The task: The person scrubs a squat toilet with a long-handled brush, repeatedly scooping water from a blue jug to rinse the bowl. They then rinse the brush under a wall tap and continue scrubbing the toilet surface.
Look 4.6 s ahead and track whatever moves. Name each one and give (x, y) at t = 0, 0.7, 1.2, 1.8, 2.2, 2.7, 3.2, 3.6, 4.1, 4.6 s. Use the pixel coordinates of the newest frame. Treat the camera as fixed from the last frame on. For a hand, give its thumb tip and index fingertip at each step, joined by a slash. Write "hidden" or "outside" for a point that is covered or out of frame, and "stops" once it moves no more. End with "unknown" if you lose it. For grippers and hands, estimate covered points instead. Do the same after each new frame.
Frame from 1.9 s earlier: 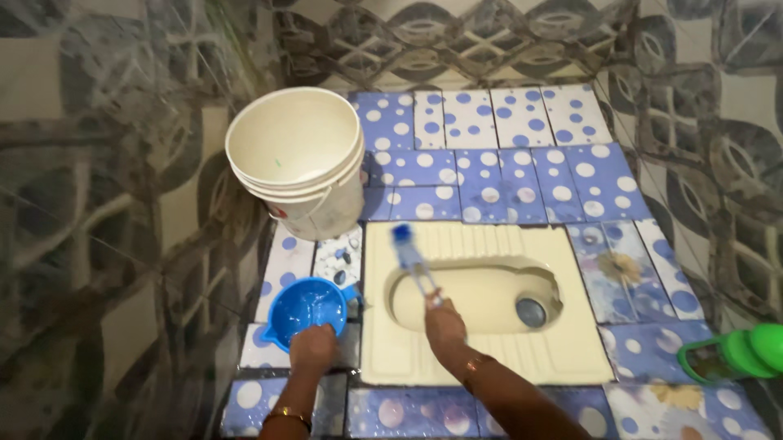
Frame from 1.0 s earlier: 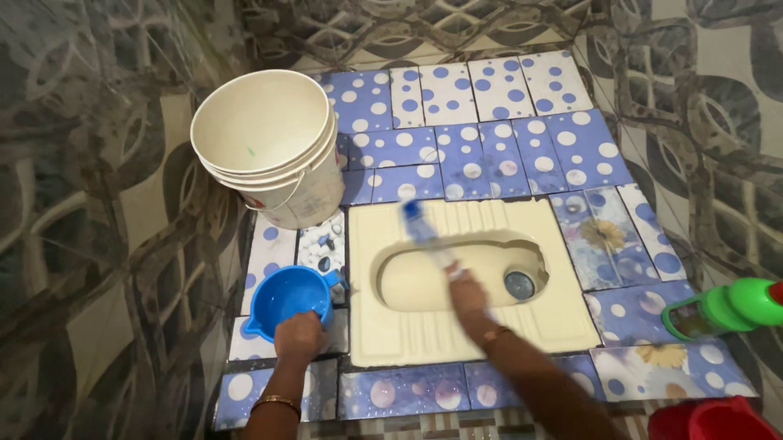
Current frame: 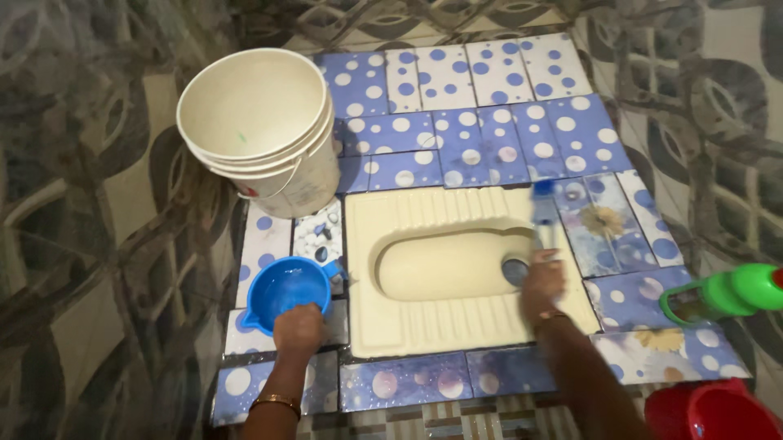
long-handled blue toilet brush: (544, 226) (530, 220) (481, 232) (443, 338) (528, 333) (605, 318) (443, 330) (604, 319) (584, 250) (579, 234)
left hand: (319, 323)/(315, 318) (315, 321)/(314, 319) (319, 318)/(316, 314) (328, 309)/(326, 306) (326, 304)/(328, 302) (319, 310)/(320, 308) (319, 315)/(319, 312) stops
right hand: (528, 274)/(535, 254) (508, 267)/(521, 240) (504, 277)/(500, 252) (495, 391)/(491, 364) (556, 410)/(555, 369) (632, 389)/(618, 348) (502, 384)/(493, 358) (633, 376)/(633, 343) (614, 304)/(613, 280) (595, 284)/(601, 262)

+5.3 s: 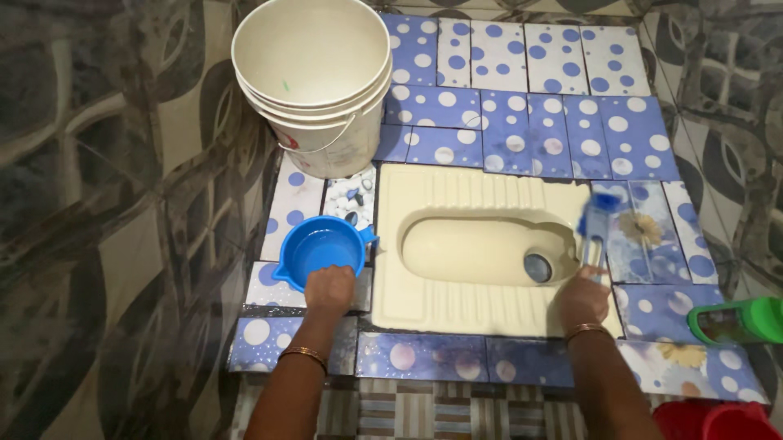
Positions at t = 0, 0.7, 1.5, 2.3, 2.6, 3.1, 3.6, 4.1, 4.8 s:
long-handled blue toilet brush: (593, 242) (564, 237) (568, 231) (571, 242) (449, 241) (539, 241) (535, 244) (414, 234) (530, 292)
right hand: (563, 289)/(597, 267) (541, 283)/(563, 262) (543, 275)/(572, 245) (536, 280)/(565, 260) (455, 295)/(468, 269) (521, 278)/(541, 257) (522, 293)/(544, 271) (445, 280)/(450, 254) (522, 273)/(516, 275)

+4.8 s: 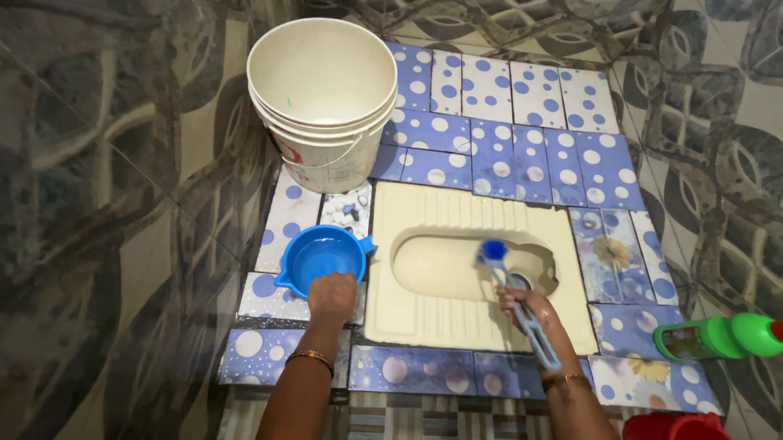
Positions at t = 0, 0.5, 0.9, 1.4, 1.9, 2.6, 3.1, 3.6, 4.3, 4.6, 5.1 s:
long-handled blue toilet brush: (519, 306) (485, 292) (487, 289) (480, 278) (426, 301) (444, 306) (491, 325) (607, 376) (463, 246) (566, 256) (471, 234)
right hand: (511, 287)/(505, 289) (478, 274)/(479, 275) (482, 274)/(482, 275) (477, 275)/(476, 275) (423, 286)/(420, 288) (468, 346)/(466, 323) (512, 371)/(514, 374) (622, 372)/(633, 374) (478, 282)/(479, 267) (536, 280)/(558, 275) (480, 272)/(486, 256)

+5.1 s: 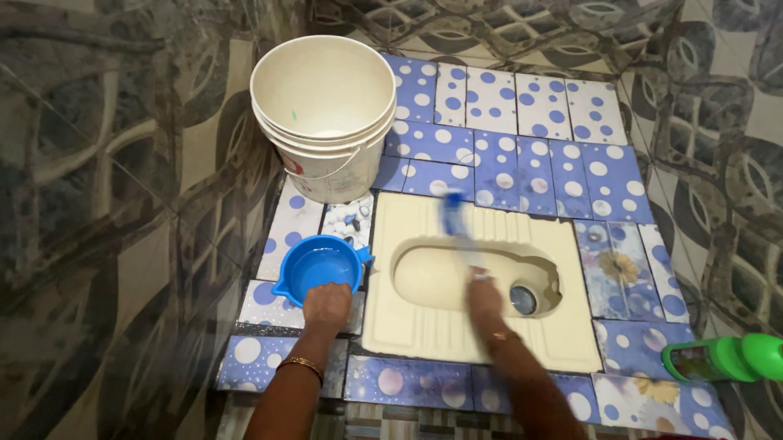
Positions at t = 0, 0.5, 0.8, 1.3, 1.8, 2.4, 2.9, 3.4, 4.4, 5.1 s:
long-handled blue toilet brush: (469, 247) (412, 248) (505, 253) (393, 248) (538, 267) (540, 258) (423, 253) (502, 255) (438, 248) (414, 255)
right hand: (477, 285)/(484, 268) (424, 290)/(429, 271) (493, 291)/(498, 279) (416, 293)/(420, 276) (522, 297)/(532, 289) (526, 292)/(544, 283) (440, 303)/(444, 281) (480, 298)/(495, 278) (454, 289)/(459, 272) (439, 301)/(440, 280)

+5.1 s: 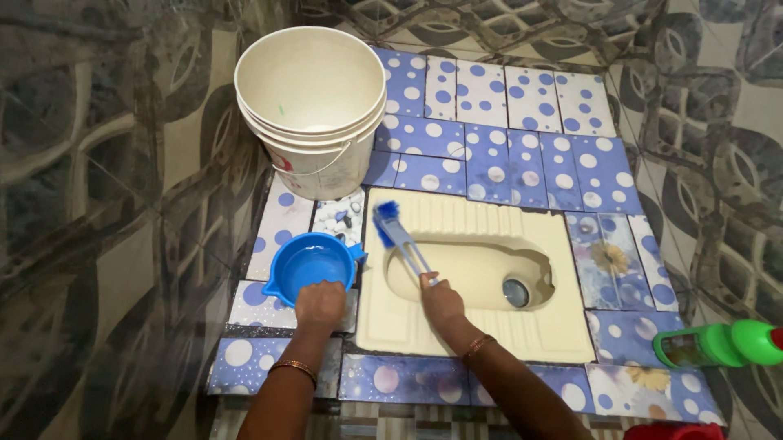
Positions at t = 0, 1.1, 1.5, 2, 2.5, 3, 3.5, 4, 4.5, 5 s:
long-handled blue toilet brush: (409, 251) (542, 253) (533, 238) (537, 244) (562, 267) (449, 251) (430, 254) (448, 261) (462, 256) (432, 255)
left hand: (335, 297)/(335, 298) (334, 298)/(337, 299) (336, 301)/(337, 300) (337, 301)/(338, 301) (341, 299)/(340, 301) (337, 302)/(338, 304) (342, 300)/(342, 299) (477, 326)/(460, 354) (505, 355)/(512, 373) (350, 300)/(342, 293)
right hand: (435, 297)/(435, 275) (553, 294)/(560, 275) (538, 287)/(541, 263) (549, 291)/(555, 264) (553, 303)/(563, 284) (469, 291)/(472, 269) (442, 301)/(449, 284) (432, 268)/(432, 269) (463, 247)/(452, 244) (454, 300)/(452, 275)

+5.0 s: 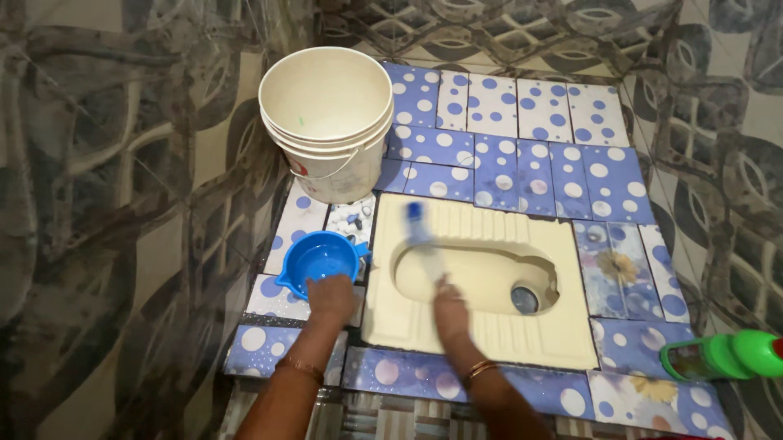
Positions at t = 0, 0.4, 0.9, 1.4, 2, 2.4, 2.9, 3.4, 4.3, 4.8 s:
long-handled blue toilet brush: (431, 257) (503, 252) (536, 263) (432, 255) (387, 257) (541, 267) (462, 239) (418, 234) (398, 234) (583, 370)
right hand: (450, 299)/(449, 275) (486, 302)/(493, 285) (520, 295)/(541, 286) (447, 296)/(452, 275) (420, 303)/(419, 282) (521, 296)/(541, 276) (468, 271)/(480, 259) (428, 281)/(433, 256) (414, 283)/(417, 262) outside/(561, 411)

